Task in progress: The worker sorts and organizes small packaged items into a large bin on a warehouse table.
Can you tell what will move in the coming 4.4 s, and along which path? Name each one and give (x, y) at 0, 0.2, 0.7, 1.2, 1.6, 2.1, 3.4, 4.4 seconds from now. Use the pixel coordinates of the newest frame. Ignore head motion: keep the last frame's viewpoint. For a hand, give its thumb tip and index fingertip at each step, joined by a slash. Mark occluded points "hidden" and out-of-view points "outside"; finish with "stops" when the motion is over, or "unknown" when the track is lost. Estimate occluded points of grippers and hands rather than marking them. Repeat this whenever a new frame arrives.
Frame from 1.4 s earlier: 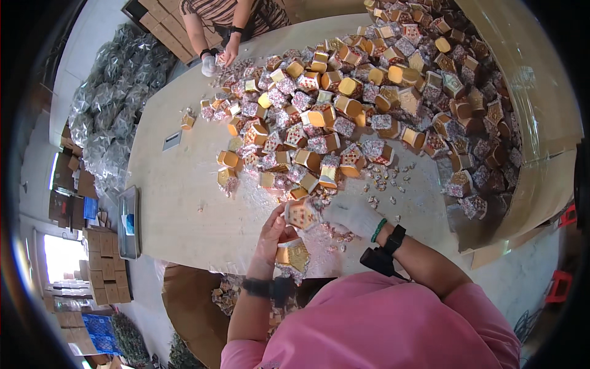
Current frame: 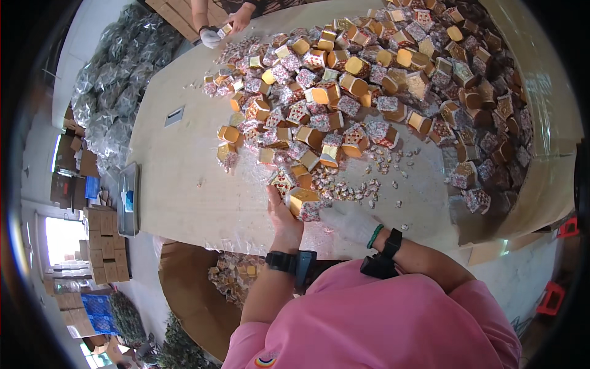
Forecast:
gingerbread house ornament: (305, 205) (310, 211) (298, 226) (222, 272) hidden hidden hidden hidden
gingerbread house ornament: (282, 182) (292, 184) (299, 205) hidden hidden hidden hidden hidden
gingerbread house ornament: (300, 182) (300, 182) (300, 182) (300, 182) (302, 178) (264, 178) (297, 234) (312, 219)
gingerbread house ornament: (270, 157) (270, 157) (270, 157) (270, 157) (270, 157) (270, 157) (297, 200) (304, 186)
left hand: (267, 187)/(282, 177) (273, 182)/(285, 178) (280, 195)/(304, 197) (214, 265)/(200, 262) (317, 187)/(293, 162) (250, 168)/(251, 167) (290, 210)/(292, 198) (284, 191)/(308, 183)
right hand: (326, 216)/(331, 220) (326, 219)/(338, 221) (312, 226)/(320, 236) (354, 187)/(347, 185) (368, 185)/(369, 181) (375, 186)/(373, 189) (319, 198)/(328, 209) (343, 193)/(346, 203)

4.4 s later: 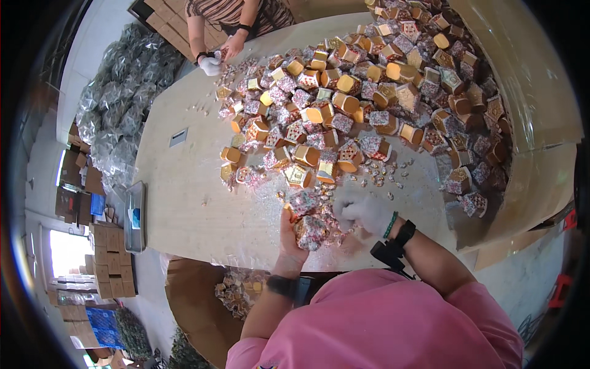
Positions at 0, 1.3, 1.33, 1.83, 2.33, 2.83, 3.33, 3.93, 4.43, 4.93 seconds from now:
gingerbread house ornament: (248, 176) (248, 176) (248, 176) (248, 176) (252, 185) (228, 179) (249, 220) (253, 222) (258, 223) (301, 245)
gingerbread house ornament: (228, 173) (228, 173) (228, 173) (228, 173) (228, 173) (236, 173) (259, 211) (260, 200) (261, 189) (303, 207)
left hand: (284, 207)/(306, 198) (227, 272)/(217, 272) (228, 268)/(219, 267) (236, 165)/(245, 177) (248, 177)/(248, 177) (235, 169)/(234, 173) (262, 221)/(266, 215) (255, 221)/(256, 215) (251, 191)/(254, 183) (287, 207)/(297, 196)
right hand: (338, 206)/(341, 216) (339, 213)/(339, 209) (343, 209)/(341, 204) (379, 211)/(382, 207) (374, 212)/(375, 209) (378, 216)/(379, 216) (362, 215)/(366, 214) (377, 222)/(380, 223) (369, 216)/(370, 218) (320, 224)/(333, 215)

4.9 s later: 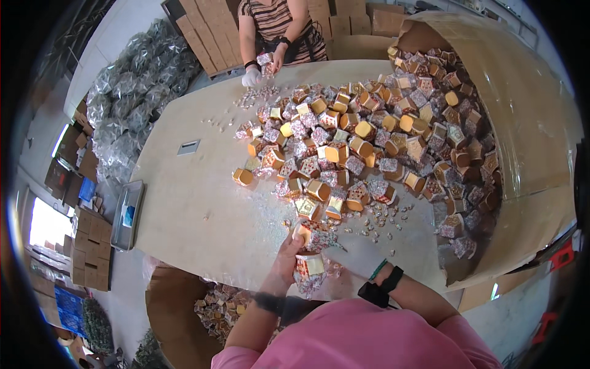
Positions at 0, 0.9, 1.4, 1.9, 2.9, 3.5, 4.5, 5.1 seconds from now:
gingerbread house ornament: (310, 270) (312, 267) (292, 242) (294, 241) (238, 315) hidden hidden hidden
gingerbread house ornament: (313, 236) (313, 235) (278, 226) (290, 226) (214, 305) hidden hidden hidden
gingerbread house ornament: (309, 208) (309, 208) (309, 208) (309, 208) (309, 208) (309, 208) (309, 208) (296, 205)
left hand: (299, 234)/(306, 225) (297, 233)/(320, 237) (262, 235)/(283, 224) (274, 228)/(286, 225) (211, 319)/(224, 301) (212, 313)/(222, 295) (305, 230)/(294, 218) (306, 213)/(307, 208)
right hand: (329, 253)/(340, 247) (339, 233)/(341, 242) (323, 254)/(327, 257) (319, 250)/(323, 258) (244, 313)/(236, 315) (315, 241)/(313, 246) (393, 215)/(391, 212) (393, 230)/(390, 232)

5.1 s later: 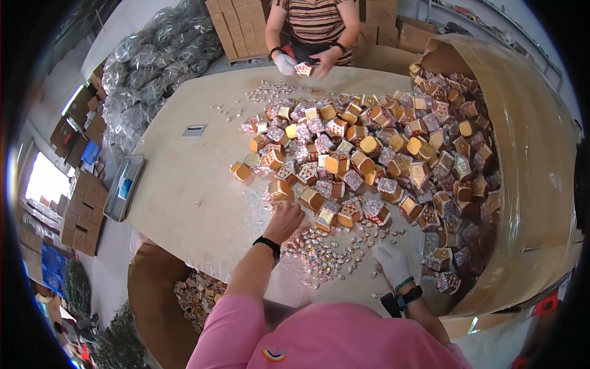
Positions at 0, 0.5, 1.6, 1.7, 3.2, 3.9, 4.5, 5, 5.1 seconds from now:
gingerbread house ornament: (287, 208) hidden (311, 265) (311, 265) (306, 278) (308, 248) (302, 267) hidden hidden
gingerbread house ornament: (326, 216) (326, 216) (329, 233) (331, 234) (328, 250) (291, 220) (301, 233) (183, 278) hidden
left hand: (296, 219)/(297, 214) (330, 230)/(316, 215) (323, 248)/(316, 227) (324, 249)/(318, 228) (323, 262)/(320, 243) (291, 223)/(292, 224) (300, 237)/(294, 238) (187, 274)/(174, 270) (207, 267)/(193, 256)
right hand: (379, 252)/(375, 254) (379, 250)/(374, 252) (367, 243)/(363, 249) (366, 240)/(362, 248) (351, 238)/(348, 258) (323, 262)/(333, 263) (313, 287)/(322, 282) (339, 263)/(340, 265) (339, 263)/(340, 265)

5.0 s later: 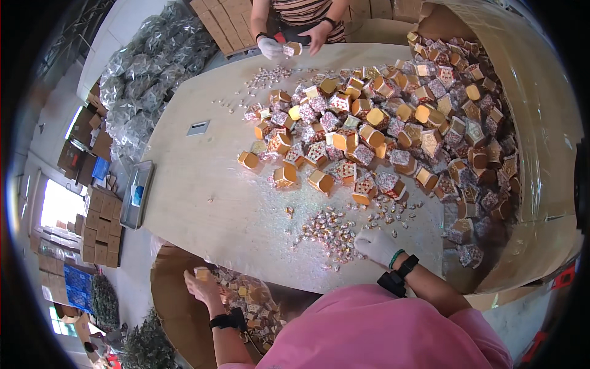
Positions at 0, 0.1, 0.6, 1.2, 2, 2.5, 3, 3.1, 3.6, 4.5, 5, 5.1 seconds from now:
gingerbread house ornament: (285, 175) (285, 175) (282, 164) (289, 188) (297, 203) (317, 243) (322, 239) (324, 243) (316, 229) (300, 226) (277, 236) (259, 246)
gingerbread house ornament: (321, 182) (321, 182) (321, 182) (321, 182) (302, 173) (317, 211) (326, 215) (328, 212) (309, 196) (280, 205) (257, 227) (236, 237)
left hand: (206, 271)/(193, 268) (225, 261)/(210, 251) (288, 185)/(293, 165) (300, 193)/(298, 187) (291, 175)/(294, 165) (318, 216)/(319, 206) (332, 221)/(331, 203) (330, 218)/(329, 202) (294, 199)/(315, 198) (268, 211)/(288, 203) (248, 237)/(264, 225) (229, 242)/(241, 230)
right hand: (358, 243)/(359, 244) (358, 243)/(359, 245) (366, 244)/(367, 246) (361, 243)/(363, 245) (365, 225)/(361, 231) (343, 215)/(342, 227) (362, 218)/(361, 238) (370, 214)/(361, 237) (372, 212)/(374, 230) (317, 224)/(317, 238) (289, 237)/(293, 248) (301, 235)/(303, 241)

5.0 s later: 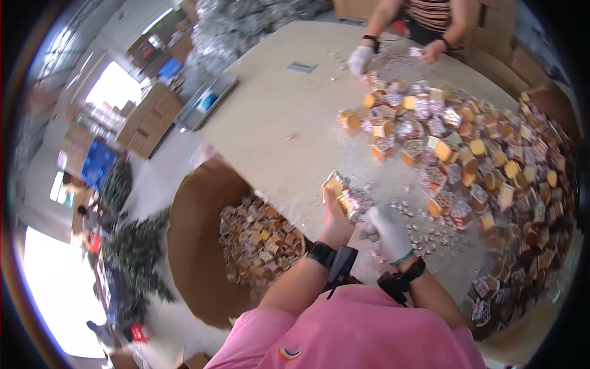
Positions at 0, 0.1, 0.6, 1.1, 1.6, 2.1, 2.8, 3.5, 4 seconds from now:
gingerbread house ornament: (354, 203) (333, 203) hidden hidden hidden hidden hidden hidden hidden
gingerbread house ornament: (336, 184) (310, 183) hidden hidden hidden hidden hidden hidden hidden
gingerbread house ornament: (441, 204) (441, 204) (441, 204) (441, 204) (435, 203) (430, 202) (422, 198) (412, 193) hidden
gingerbread house ornament: (462, 214) (462, 214) (462, 214) (462, 214) (462, 214) (462, 214) (468, 232) (413, 228) (415, 235)
left hand: (320, 189)/(340, 186) (300, 184)/(316, 179) (268, 206)/(255, 197) (429, 226)/(439, 195) (440, 221)/(456, 201) (439, 192)/(439, 185) (457, 231)/(468, 229) (419, 169)/(420, 173) (402, 236)/(424, 231)
right hand: (373, 210)/(369, 221) (382, 213)/(379, 220) (419, 219)/(418, 214) (437, 256)/(433, 256) (433, 256)/(430, 256) (435, 258)/(431, 259) (434, 256)/(431, 256) (432, 257)/(428, 259) (426, 259)/(422, 261)

